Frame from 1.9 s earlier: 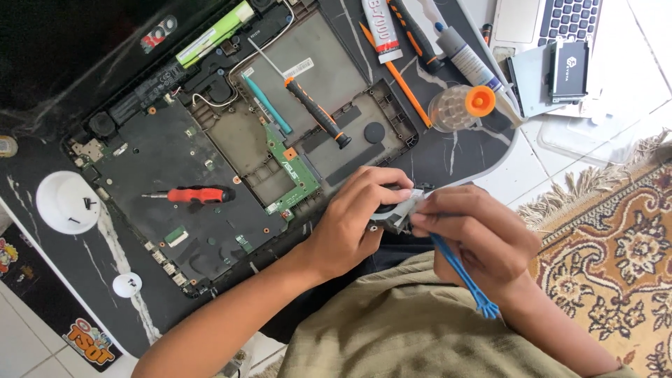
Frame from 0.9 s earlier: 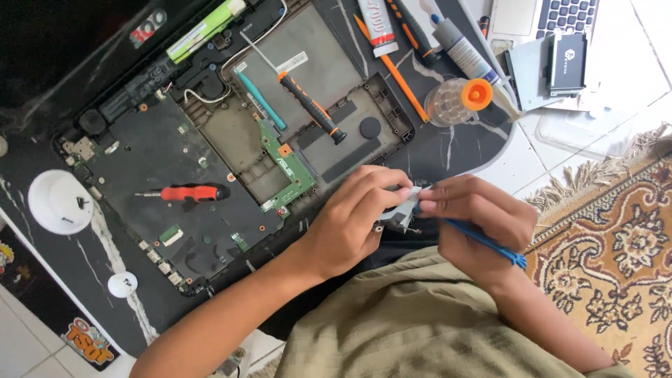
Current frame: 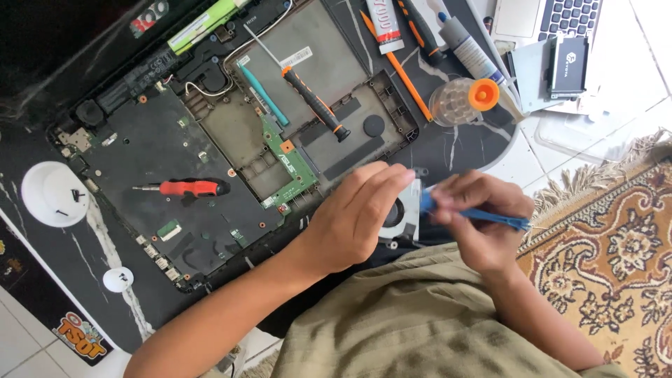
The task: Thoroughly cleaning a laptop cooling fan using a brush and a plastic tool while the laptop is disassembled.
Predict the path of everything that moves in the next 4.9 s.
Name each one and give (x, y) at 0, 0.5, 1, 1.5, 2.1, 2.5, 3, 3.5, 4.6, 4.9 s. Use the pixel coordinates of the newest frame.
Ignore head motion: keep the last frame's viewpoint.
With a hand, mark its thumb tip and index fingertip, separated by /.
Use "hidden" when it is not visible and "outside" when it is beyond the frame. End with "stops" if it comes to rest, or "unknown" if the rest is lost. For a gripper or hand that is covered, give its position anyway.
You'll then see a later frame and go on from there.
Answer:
silver laptop cooling fan: (397, 212) (400, 208) (397, 205) (399, 209) (402, 212) (403, 215) (405, 207) (404, 203) (385, 200) (386, 194)
small blue brush: (471, 213) (474, 204) (481, 225) (488, 222) (483, 234) (486, 237) (491, 225) (489, 210) (531, 213) (513, 214)
left hand: (384, 196)/(417, 171) (383, 190)/(417, 163) (385, 207)/(411, 154) (388, 237)/(415, 157) (397, 228)/(418, 157) (397, 226)/(420, 160) (398, 211)/(419, 153) (399, 220)/(416, 152) (366, 209)/(406, 152) (371, 204)/(402, 147)
right hand: (436, 215)/(443, 210) (438, 210)/(445, 208) (430, 219)/(454, 221) (444, 225)/(455, 223) (432, 225)/(454, 240) (447, 223)/(464, 237) (448, 230)/(454, 228) (445, 213)/(454, 213) (500, 209)/(495, 209) (473, 207)/(478, 209)

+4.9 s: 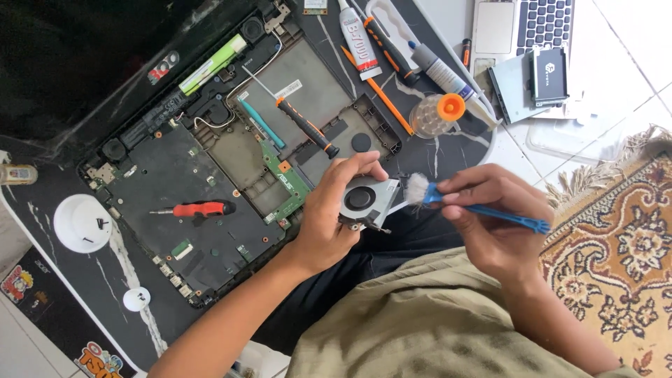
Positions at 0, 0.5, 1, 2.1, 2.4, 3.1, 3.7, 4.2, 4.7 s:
silver laptop cooling fan: (366, 201) (380, 202) (384, 201) (376, 201) stops
small blue brush: (479, 208) (463, 200) (453, 219) (445, 216) (452, 212) (455, 202) (445, 228) (445, 239) (453, 212)
left hand: (355, 211)/(375, 157) (412, 236)/(397, 167) (403, 221)/(395, 169) (398, 230)/(388, 161) (399, 233)/(390, 159) (394, 227)/(392, 165) (386, 225)/(384, 162) (392, 234)/(385, 161) (394, 235)/(389, 163)
right hand: (442, 205)/(449, 207) (426, 198)/(434, 195) (410, 207)/(416, 198) (403, 207)/(421, 209) (410, 199)/(424, 207) (408, 199)/(427, 200) (404, 215)/(420, 225) (408, 217)/(418, 230) (413, 199)/(428, 214)

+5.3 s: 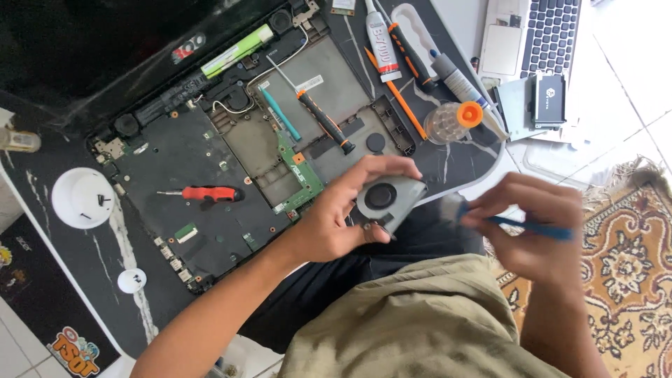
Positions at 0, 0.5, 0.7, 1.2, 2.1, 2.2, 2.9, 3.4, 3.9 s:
silver laptop cooling fan: (387, 200) (382, 188) (382, 188) (383, 190) (436, 219) (434, 200) (458, 171) (449, 181) (444, 181)
small blue brush: (504, 220) (521, 219) (522, 216) (519, 206) (448, 201) (465, 194) (510, 176) (511, 177) (507, 183)
left hand: (394, 234)/(410, 168) (383, 218)/(397, 153) (382, 220)/(400, 155) (391, 226)/(401, 158) (403, 221)/(425, 158) (411, 219)/(421, 152) (362, 192)/(389, 167) (348, 190)/(380, 169) (370, 170)/(372, 174)
right hand: (457, 209)/(473, 221) (467, 205)/(480, 207) (470, 204)/(466, 200) (474, 195)/(463, 188) (407, 231)/(442, 220) (431, 209)/(459, 221) (494, 165)/(476, 161) (483, 167)/(488, 190) (476, 169)/(467, 179)

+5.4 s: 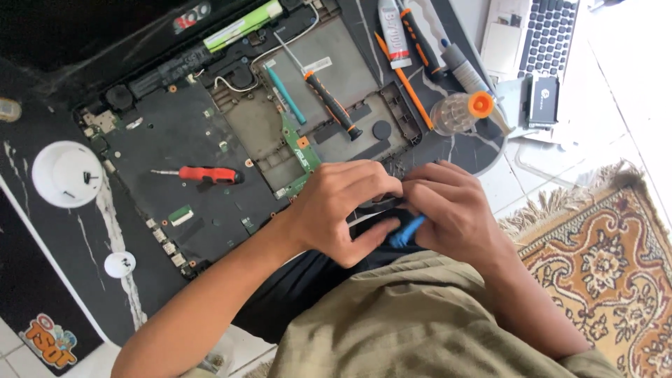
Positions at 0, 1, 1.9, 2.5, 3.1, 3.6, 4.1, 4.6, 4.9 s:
silver laptop cooling fan: (384, 202) (381, 207) (493, 161) (488, 160) (480, 168) (507, 166) (417, 219) (417, 220) (342, 129)
small blue brush: (413, 227) (418, 229) (553, 180) (544, 172) (576, 160) (609, 148) (445, 170) (449, 172) (531, 186)
left hand: (401, 218)/(412, 195) (393, 218)/(407, 192) (374, 175)/(377, 164) (376, 175)/(378, 167) (386, 170)/(385, 165) (399, 182)/(401, 162) (404, 185)/(421, 190) (409, 187)/(414, 192) (322, 129)/(313, 119)
right hand: (411, 200)/(418, 219) (409, 199)/(420, 224) (519, 154)/(517, 172) (524, 148)/(510, 160) (526, 167)/(501, 172) (520, 168)/(548, 180) (419, 210)/(439, 213) (434, 206)/(439, 217) (502, 180)/(472, 194)

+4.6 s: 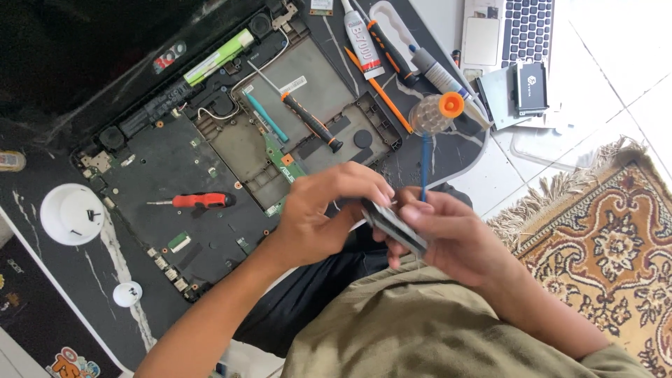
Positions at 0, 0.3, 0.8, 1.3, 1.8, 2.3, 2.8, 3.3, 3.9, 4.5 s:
silver laptop cooling fan: (395, 227) (314, 147) (319, 148) (327, 153) (332, 154) (333, 156) (337, 157) (336, 154) (339, 156) (342, 161)
small blue brush: (425, 176) (507, 182) (337, 243) (525, 199) (357, 219) (535, 173) (412, 195) (434, 176) (474, 199) (482, 186)
left hand: (377, 198)/(383, 202) (294, 149)/(285, 140) (302, 145)/(291, 121) (313, 149)/(306, 129) (315, 148)/(315, 133) (319, 150)/(319, 135) (321, 151)/(321, 139) (324, 149)/(322, 139) (328, 152)/(327, 138) (332, 154)/(334, 143)
right hand: (414, 211)/(420, 221) (477, 179)/(452, 194) (331, 243)/(335, 241) (501, 190)/(503, 198) (353, 222)/(348, 219) (517, 163)/(511, 166) (408, 197)/(400, 188) (433, 179)/(430, 174) (461, 194)/(454, 195) (475, 185)/(464, 190)

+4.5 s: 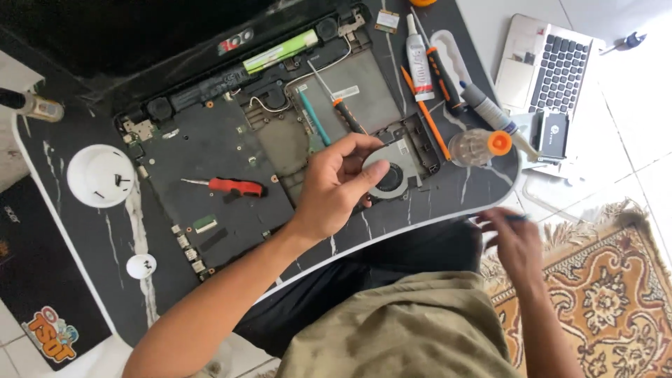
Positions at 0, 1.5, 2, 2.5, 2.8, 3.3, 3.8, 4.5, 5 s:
silver laptop cooling fan: (391, 171) (390, 165) (400, 187) (387, 180) (385, 184) (390, 199) (403, 206) (407, 194) (413, 201)
small blue brush: (502, 218) (407, 245) (533, 260) (376, 275) (424, 249) (376, 296) (508, 305) (501, 213) (515, 194)
left hand: (385, 163)/(385, 152) (384, 158)/(383, 147) (394, 178)/(397, 166) (377, 172)/(379, 151) (373, 174)/(377, 153) (384, 181)/(385, 186) (393, 186)/(394, 196) (407, 191)/(413, 176) (416, 195)/(423, 176)
right hand: (496, 217)/(483, 220) (415, 247)/(398, 252) (542, 259)/(506, 254) (395, 278)/(375, 267) (409, 236)/(399, 233) (379, 298)/(363, 293) (511, 331)/(478, 291) (449, 193)/(481, 210) (445, 201)/(471, 198)

